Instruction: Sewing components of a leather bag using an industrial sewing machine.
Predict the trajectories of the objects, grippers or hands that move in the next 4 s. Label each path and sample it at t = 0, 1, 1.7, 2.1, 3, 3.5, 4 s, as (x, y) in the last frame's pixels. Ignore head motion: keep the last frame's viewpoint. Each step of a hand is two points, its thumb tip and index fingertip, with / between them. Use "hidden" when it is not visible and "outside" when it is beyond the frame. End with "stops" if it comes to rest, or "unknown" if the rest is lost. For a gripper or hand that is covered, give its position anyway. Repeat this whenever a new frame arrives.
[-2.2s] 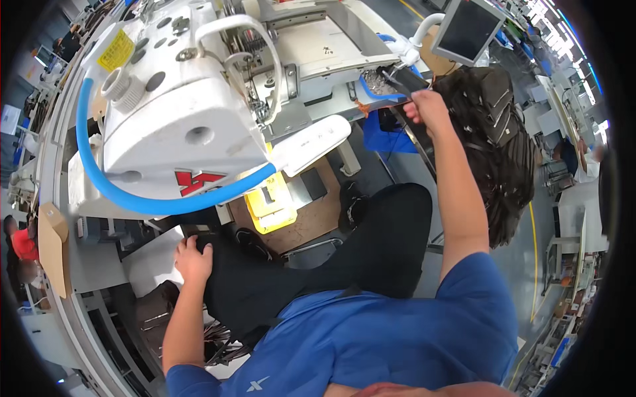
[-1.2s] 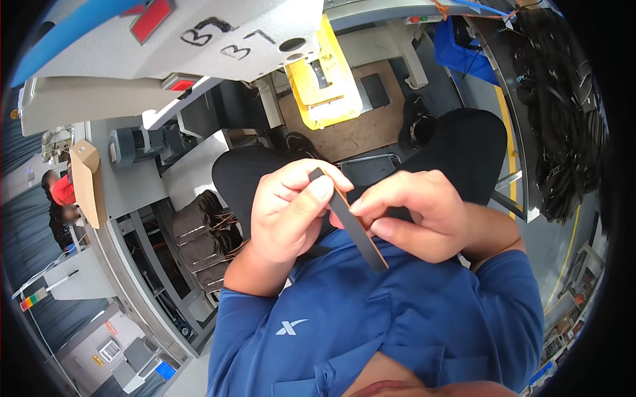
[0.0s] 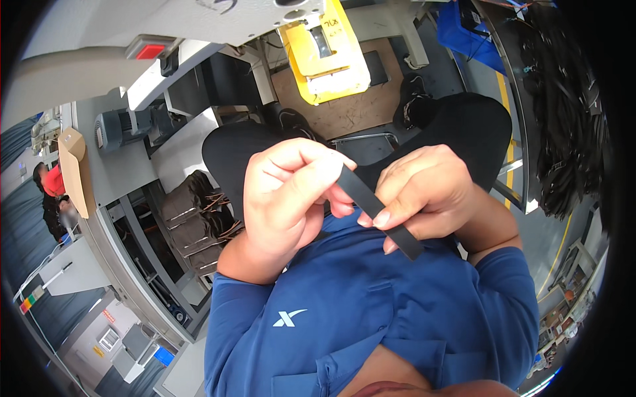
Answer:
black leather strip with orange edges: (379, 211) (365, 196) (357, 206) (359, 210) (351, 237) (352, 231) (349, 192)
left hand: (323, 160)/(343, 165) (367, 213)/(357, 177) (370, 227)/(361, 190) (366, 228)/(360, 192) (351, 255)/(355, 219) (341, 248)/(355, 219) (337, 190)/(341, 192)
right hand: (384, 246)/(376, 226) (364, 220)/(384, 193) (361, 225)/(383, 207) (359, 227)/(383, 205) (354, 245)/(388, 231) (355, 241)/(389, 233) (351, 220)/(378, 214)

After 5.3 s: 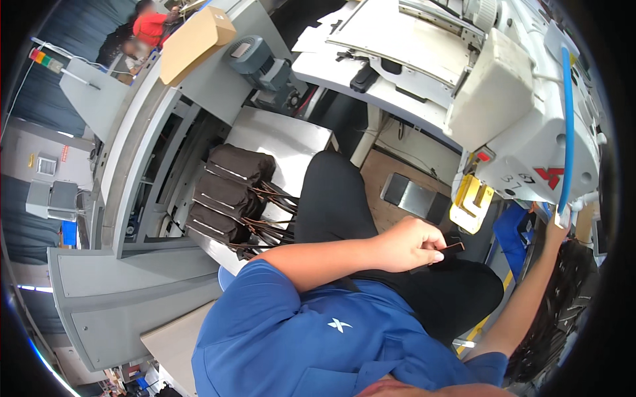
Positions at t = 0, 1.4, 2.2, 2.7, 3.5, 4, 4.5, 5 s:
black leather strip with orange edges: (450, 247) (502, 220) (474, 195) (475, 192) hidden hidden (480, 179) (478, 178)
left hand: (439, 259)/(440, 254) (449, 255)/(466, 229) (447, 236)/(465, 208) (449, 228)/(467, 202) (462, 224)/(470, 212) (463, 224)/(472, 210) (465, 221)/(476, 206) (468, 222)/(477, 207)
right hand: (558, 203)/(559, 203) (519, 211)/(511, 206) (497, 164)/(497, 156) (492, 185)/(489, 184) (482, 197)/(486, 194) (488, 194)/(486, 191) (492, 187)/(495, 179) (509, 182)/(513, 172)

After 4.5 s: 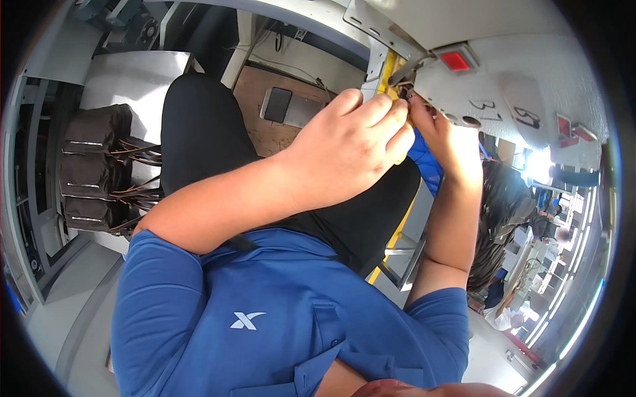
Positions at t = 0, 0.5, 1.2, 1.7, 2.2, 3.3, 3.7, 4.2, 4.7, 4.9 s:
black leather strip with orange edges: (403, 92) (403, 92) (396, 88) (400, 105) (403, 110) (427, 84) stops
left hand: (383, 147)/(397, 127) (388, 149)/(400, 129) (386, 157)/(402, 105) (373, 161)/(389, 120) (365, 160)/(385, 116) (327, 157)/(331, 69) (303, 122)/(298, 41) (301, 92)/(290, 39) (287, 134)/(282, 46) (286, 150)/(278, 48)
right hand: (416, 102)/(420, 94) (434, 98)/(439, 87) (419, 110)/(412, 95) (407, 92)/(406, 84) (414, 86)/(405, 82) (375, 121)/(376, 131) (373, 177)/(384, 154) (372, 174)/(379, 156) (387, 157)/(387, 140) (381, 148)/(384, 133)

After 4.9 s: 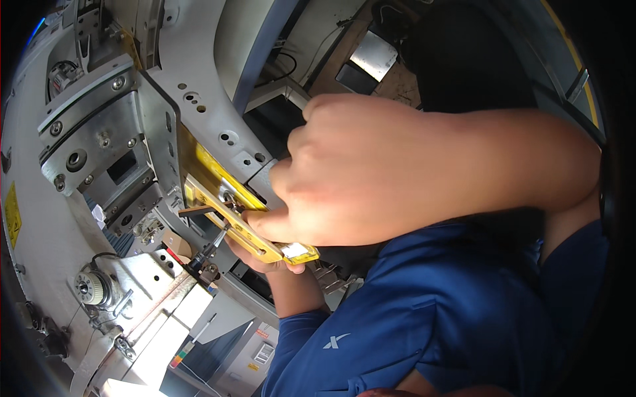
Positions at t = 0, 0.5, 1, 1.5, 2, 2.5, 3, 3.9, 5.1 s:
left hand: (298, 264)/(239, 211) (287, 266)/(229, 212) (264, 240)/(227, 209) (290, 261)/(234, 223) (303, 271)/(258, 229) (301, 272)/(248, 223) (308, 257)/(241, 200) (336, 232)/(271, 177) (349, 169)/(337, 153)
right hand: (318, 217)/(301, 202) (314, 203)/(304, 195) (337, 245)/(333, 230) (306, 221)/(304, 207) (309, 188)/(294, 188) (301, 187)/(275, 193) (345, 209)/(305, 226) (433, 136)/(409, 125) unknown

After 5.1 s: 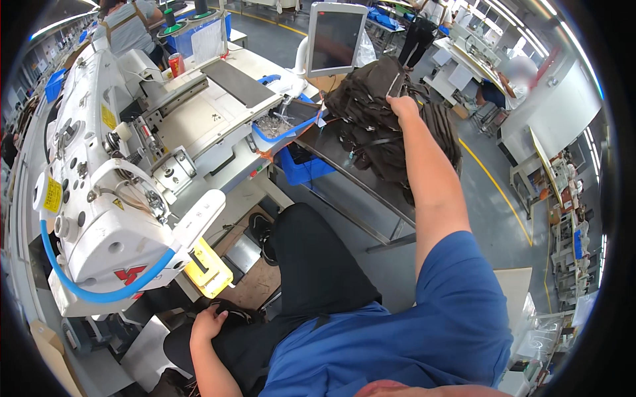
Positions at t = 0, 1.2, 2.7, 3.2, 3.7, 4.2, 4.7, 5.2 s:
dark brown zippered leather pouch: (383, 81) (371, 120) (259, 322) (247, 331) (248, 319) (251, 321) (262, 326) (258, 325)
left hand: (227, 314)/(216, 305) (255, 311)/(241, 301) (286, 344)/(252, 318) (270, 350)/(222, 323) (264, 345)/(210, 329) (224, 333)/(225, 345) (224, 330)/(229, 344) (221, 325)/(225, 339)
right hand: (389, 96)/(397, 103) (391, 133)/(393, 124) (274, 291)/(273, 293) (265, 316)/(260, 303) (270, 319)/(256, 306) (278, 332)/(264, 321) (286, 326)/(264, 315) (278, 319)/(269, 320)

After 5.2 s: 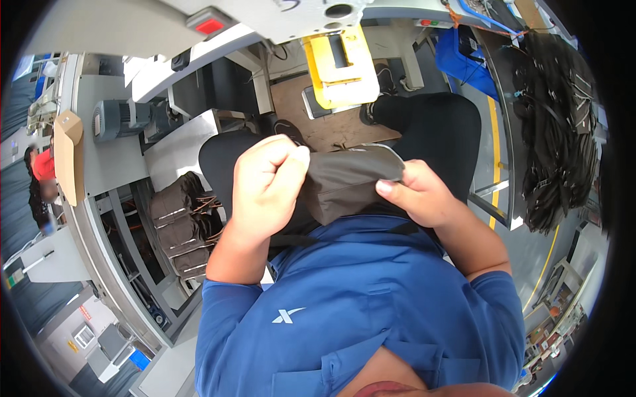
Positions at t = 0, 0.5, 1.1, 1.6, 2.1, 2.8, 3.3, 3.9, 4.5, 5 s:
dark brown zippered leather pouch: (350, 182) (360, 209) (375, 242) (376, 250) (378, 247) (385, 227) (373, 230) (374, 194) (378, 191) (362, 167)
left hand: (304, 155)/(294, 176) (344, 190)/(356, 147) (355, 223)/(355, 212) (357, 237)/(362, 223) (363, 218)/(356, 220) (367, 231)/(372, 195) (349, 238)/(355, 228) (354, 195)/(385, 171) (344, 196)/(382, 168) (333, 187)/(374, 148)
right hand: (376, 190)/(360, 183) (377, 211)/(392, 194) (394, 230)/(394, 206) (396, 221)/(391, 211) (390, 218)/(388, 207) (372, 194)/(371, 178) (359, 204)/(359, 183) (402, 181)/(402, 169) (403, 169)/(421, 171) (404, 181)/(411, 148)

